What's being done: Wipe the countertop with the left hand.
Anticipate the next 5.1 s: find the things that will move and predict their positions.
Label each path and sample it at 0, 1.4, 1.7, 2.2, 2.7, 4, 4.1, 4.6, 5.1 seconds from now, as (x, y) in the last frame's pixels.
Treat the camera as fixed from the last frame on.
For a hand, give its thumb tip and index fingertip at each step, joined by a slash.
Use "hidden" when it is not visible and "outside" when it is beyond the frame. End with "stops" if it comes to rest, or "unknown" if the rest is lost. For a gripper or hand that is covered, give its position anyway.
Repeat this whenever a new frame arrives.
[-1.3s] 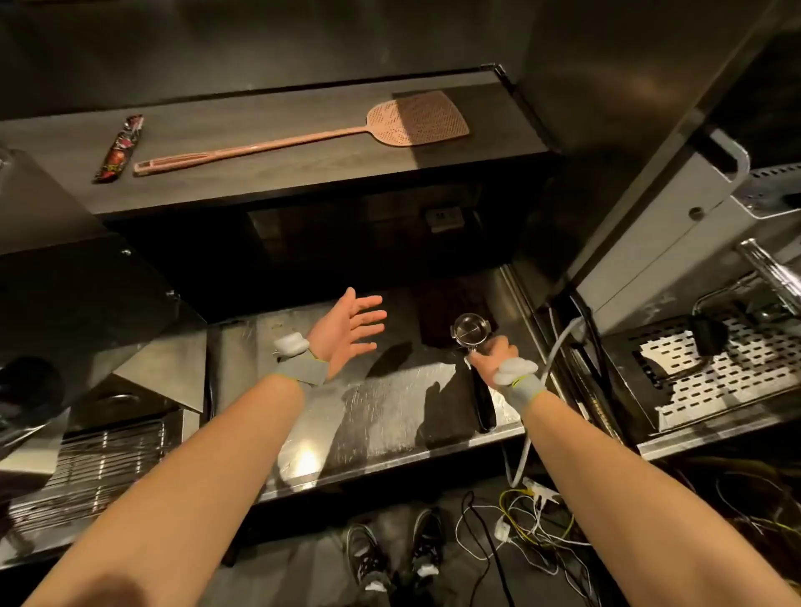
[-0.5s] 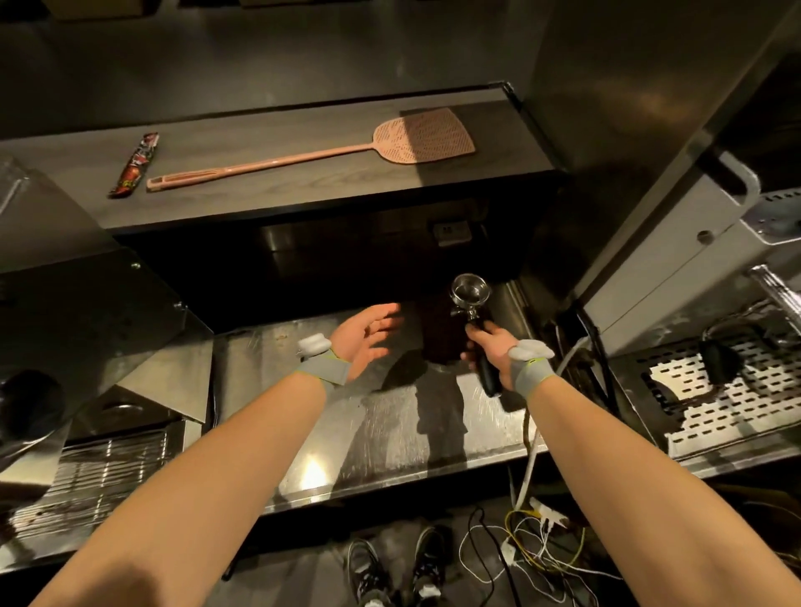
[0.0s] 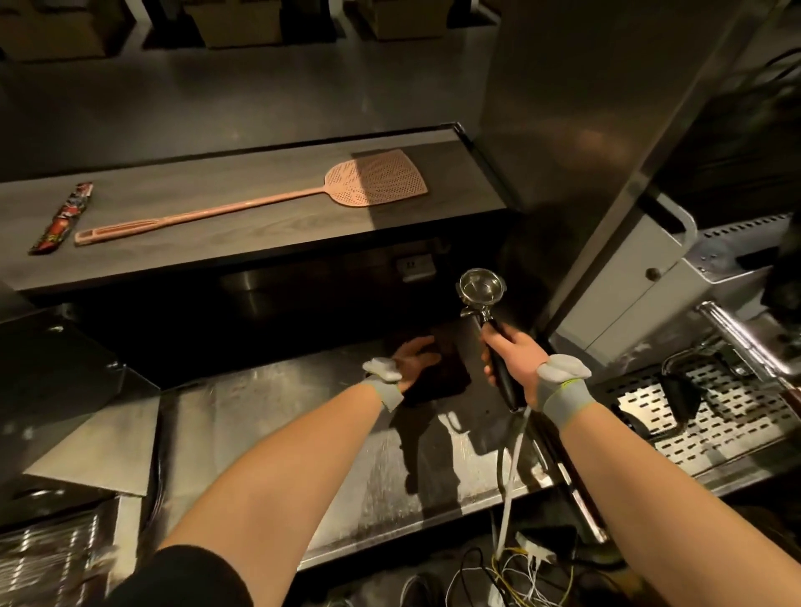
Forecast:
portafilter with black handle: (492, 330) (454, 341) (464, 339) (463, 335) (438, 332) (510, 334) (508, 336) (507, 342) (465, 295)
dark brown folded cloth: (437, 369) (310, 423) (422, 407) (333, 410) (314, 437) (413, 360) (413, 361) (413, 360) (416, 367)
left hand: (437, 360)/(431, 342) (362, 476)/(342, 432) (462, 473)/(448, 423) (369, 458)/(356, 417) (363, 487)/(345, 439) (447, 395)/(424, 367) (446, 396)/(424, 367) (433, 380)/(416, 362) (348, 296)/(349, 295)
right hand: (481, 326)/(480, 338) (441, 336)/(442, 348) (452, 336)/(451, 344) (451, 332)/(453, 342) (427, 329)/(430, 341) (498, 326)/(497, 339) (498, 329)/(497, 341) (497, 334)/(495, 345) (461, 285)/(453, 303)

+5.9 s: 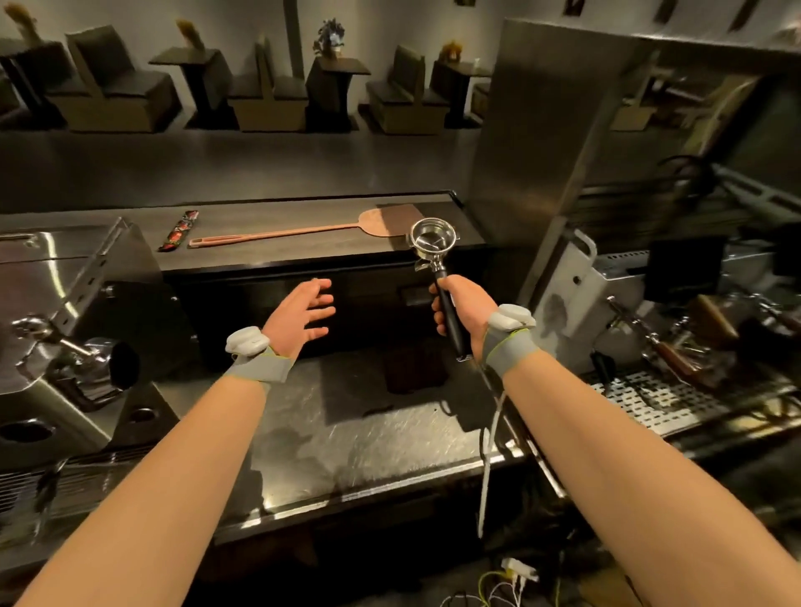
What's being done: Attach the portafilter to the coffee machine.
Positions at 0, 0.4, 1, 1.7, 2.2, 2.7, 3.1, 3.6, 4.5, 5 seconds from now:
portafilter with black handle: (443, 284) (605, 300) outside (706, 418) (663, 392) (655, 387) (654, 385) (659, 384) (682, 388) (682, 389)
left hand: (317, 282)/(334, 285) (470, 279)/(485, 289) (633, 330)/(652, 343) (597, 309)/(617, 316) (605, 310)/(611, 317) (574, 314)/(590, 323) (555, 323)/(571, 330) (561, 318)/(577, 331) (576, 328)/(588, 342) (589, 330)/(588, 335)
right hand: (442, 284)/(435, 294) (598, 299)/(585, 308) outside/(797, 382) (696, 417)/(700, 419) (659, 395)/(652, 391) (648, 389)/(649, 386) (651, 382)/(647, 379) (656, 381)/(646, 378) (681, 384)/(667, 388) (681, 381)/(666, 389)

